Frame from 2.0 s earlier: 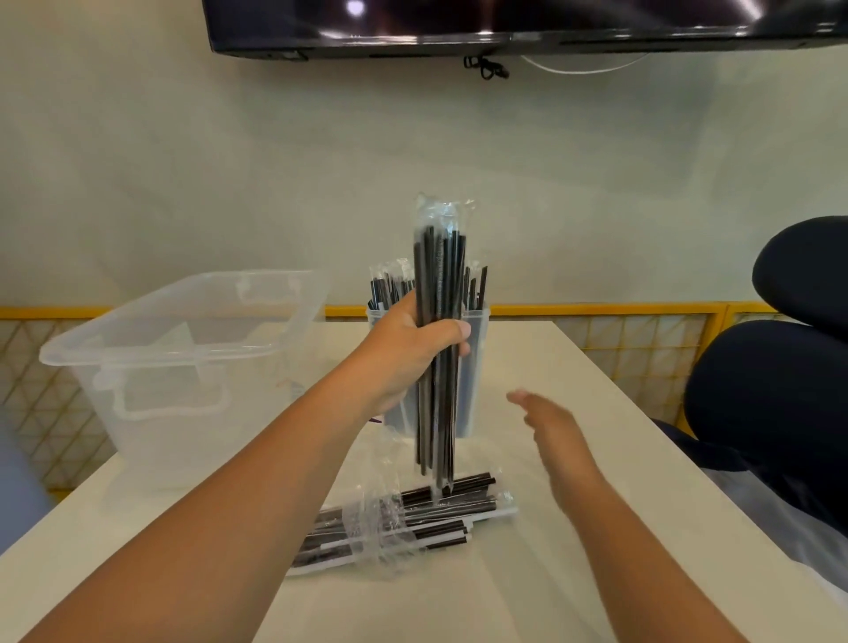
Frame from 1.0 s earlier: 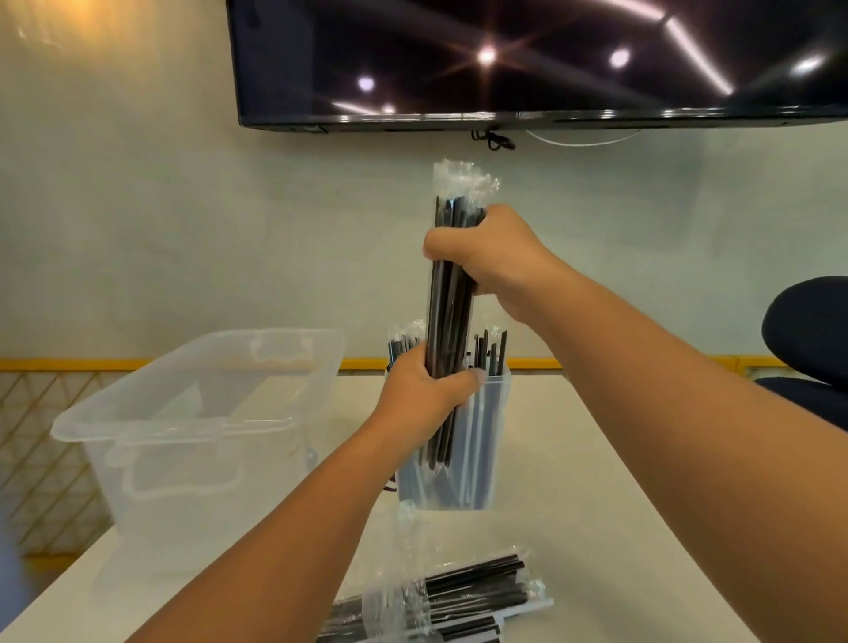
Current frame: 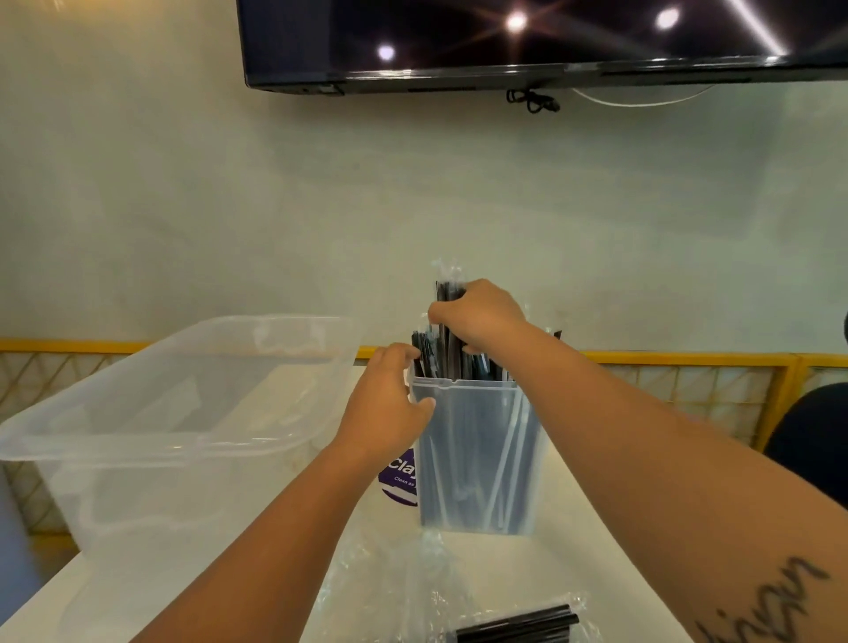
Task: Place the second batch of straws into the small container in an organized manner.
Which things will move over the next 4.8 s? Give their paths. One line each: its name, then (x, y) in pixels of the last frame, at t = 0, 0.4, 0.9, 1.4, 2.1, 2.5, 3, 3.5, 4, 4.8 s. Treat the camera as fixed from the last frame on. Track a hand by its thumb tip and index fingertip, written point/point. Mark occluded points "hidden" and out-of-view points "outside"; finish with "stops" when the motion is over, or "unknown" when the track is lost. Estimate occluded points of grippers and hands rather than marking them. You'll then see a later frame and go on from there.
thick bundle of wrapped black straws: (452, 369) (448, 395) hidden hidden hidden hidden hidden hidden hidden hidden
bundle of black and white straws: (514, 630) (514, 630) (514, 630) (514, 630) outside outside outside hidden hidden (669, 435)
left hand: (435, 389)/(419, 343) (430, 391)/(412, 346) (441, 403)/(415, 342) (469, 478)/(448, 407) outside outside (616, 590)/(605, 565) (605, 540)/(624, 588) (597, 617)/(618, 599) (582, 492)/(554, 458)
right hand: (429, 311)/(441, 315) (423, 331)/(450, 343) (394, 334)/(403, 266) (476, 307)/(481, 275) (599, 588)/(556, 564) (631, 590)/(573, 566) (671, 597)/(579, 567) (639, 589)/(584, 552) outside/(521, 559) (522, 288)/(546, 283)

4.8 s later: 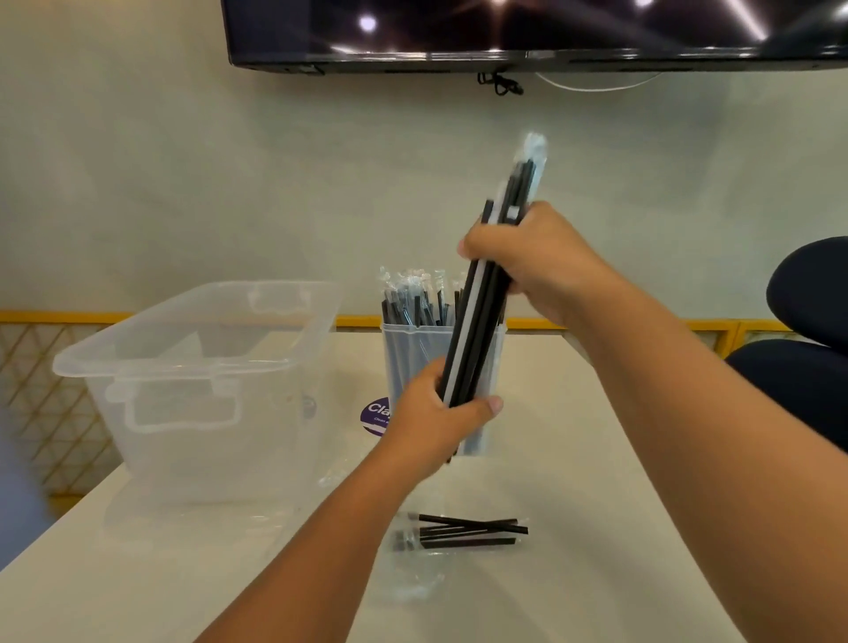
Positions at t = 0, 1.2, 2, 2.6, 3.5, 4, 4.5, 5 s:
bundle of black and white straws: (486, 300) (447, 318) hidden hidden hidden hidden hidden hidden
small bunch of black straws: (435, 533) (435, 533) (435, 533) (447, 529) (479, 460) (486, 368) (506, 236) (491, 274)
left hand: (500, 391)/(482, 370) (434, 313)/(432, 289) (432, 317)/(430, 325) (457, 556)/(467, 503) (487, 460)/(483, 458) (438, 426)/(439, 392) (435, 334)/(431, 287) (447, 345)/(452, 309)
right hand: (453, 243)/(468, 238) (431, 288)/(447, 288) (420, 292)/(432, 300) (481, 364)/(481, 334) (488, 455)/(484, 456) (563, 306)/(568, 306) (550, 161)/(543, 169) (495, 211)/(493, 213)

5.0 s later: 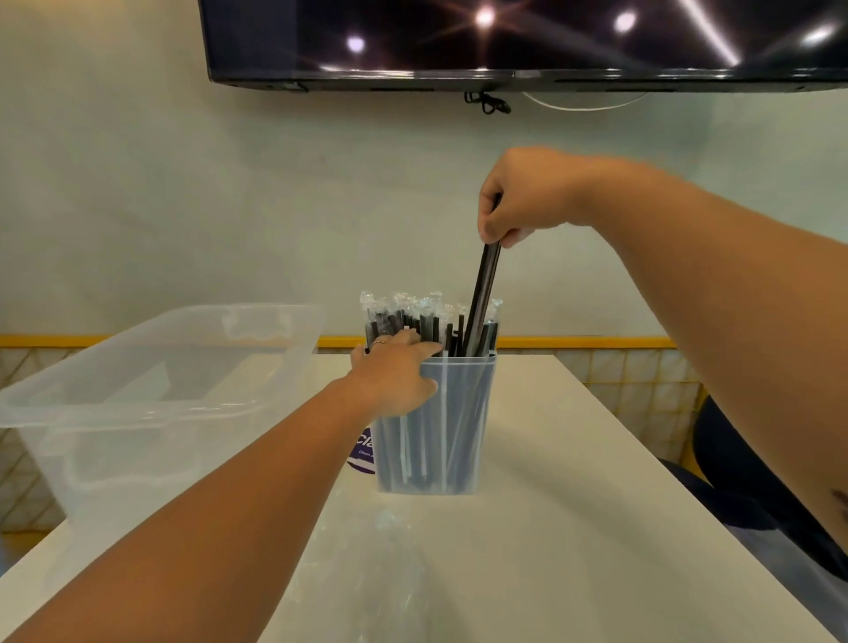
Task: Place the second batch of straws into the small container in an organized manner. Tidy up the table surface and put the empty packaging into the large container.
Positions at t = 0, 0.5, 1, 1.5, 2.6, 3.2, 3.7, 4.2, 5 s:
clear plastic packaging bag: (378, 577) (378, 577) (378, 577) outside (433, 611) (430, 596) (447, 604) (441, 595) (452, 585)
left hand: (435, 376)/(440, 336) (422, 369)/(433, 343) (368, 473)/(382, 435) (365, 598)/(356, 548) (382, 615)/(327, 559) (381, 618)/(343, 556) (381, 619)/(351, 560) (383, 620)/(353, 561) (386, 625)/(357, 561)
right hand: (484, 235)/(482, 237) (420, 337)/(442, 338) (411, 415)/(409, 378) (350, 583)/(400, 547) outside/(479, 581) (637, 554)/(615, 553) (605, 575)/(575, 548) (564, 561)/(539, 467) (605, 486)/(591, 482)

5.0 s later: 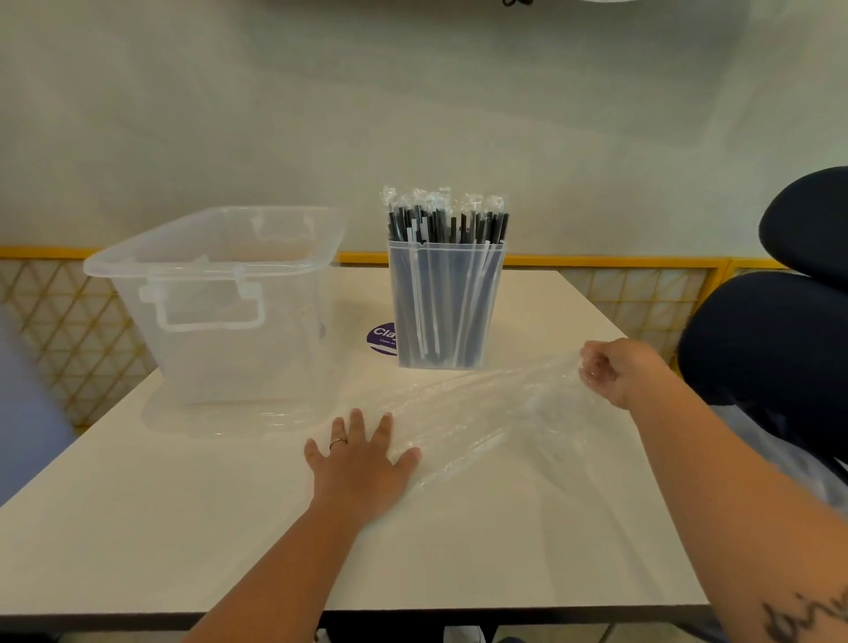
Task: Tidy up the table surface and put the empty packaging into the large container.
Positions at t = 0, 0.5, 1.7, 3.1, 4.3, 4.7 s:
clear plastic packaging bag: (464, 418) (456, 413) (465, 426) (462, 520) (476, 436) (468, 414)
left hand: (413, 444)/(386, 408) (406, 449)/(384, 406) (401, 444)/(373, 409) outside/(394, 491) (381, 511)/(409, 497) (393, 443)/(372, 474)
right hand: (592, 353)/(581, 348) (515, 403)/(500, 402) (638, 396)/(620, 383) (532, 514)/(510, 460) (542, 463)/(547, 486) (533, 400)/(533, 454)

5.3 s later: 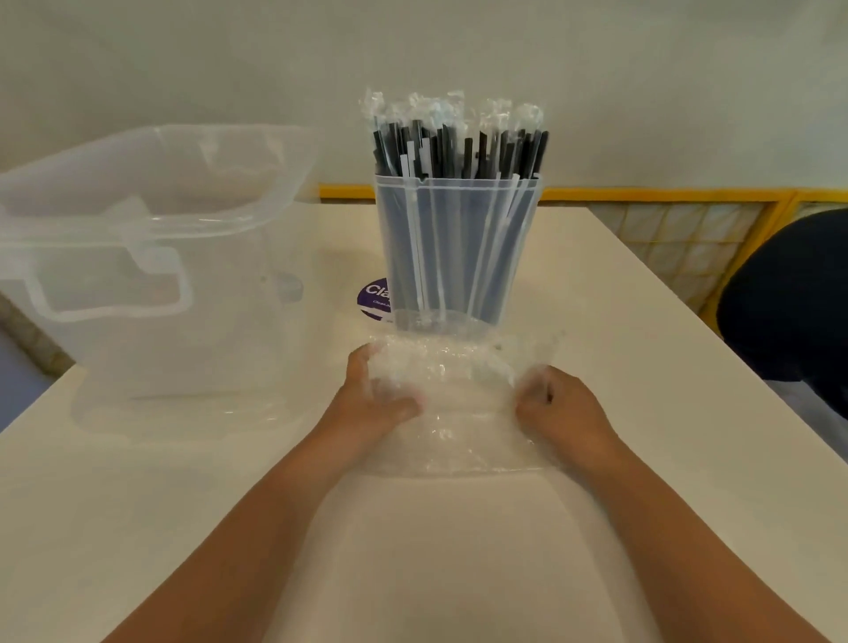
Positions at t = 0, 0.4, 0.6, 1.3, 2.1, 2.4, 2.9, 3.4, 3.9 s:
clear plastic packaging bag: (457, 402) (466, 376) (484, 362) outside (205, 224) (212, 267) (194, 270) (146, 148) (146, 148)
left hand: (432, 406)/(392, 344) (387, 365)/(395, 359) (393, 344)/(410, 327) outside (108, 190)/(96, 181) (82, 206)/(47, 166) (82, 211)/(46, 165) (161, 160)/(134, 132) (390, 187)/(395, 150)
right hand: (523, 403)/(521, 406) (530, 378)/(522, 359) (552, 362)/(540, 345) outside (216, 207)/(206, 149) (216, 272)/(226, 223) (157, 251)/(210, 238) (317, 67)/(339, 83) (503, 106)/(552, 77)

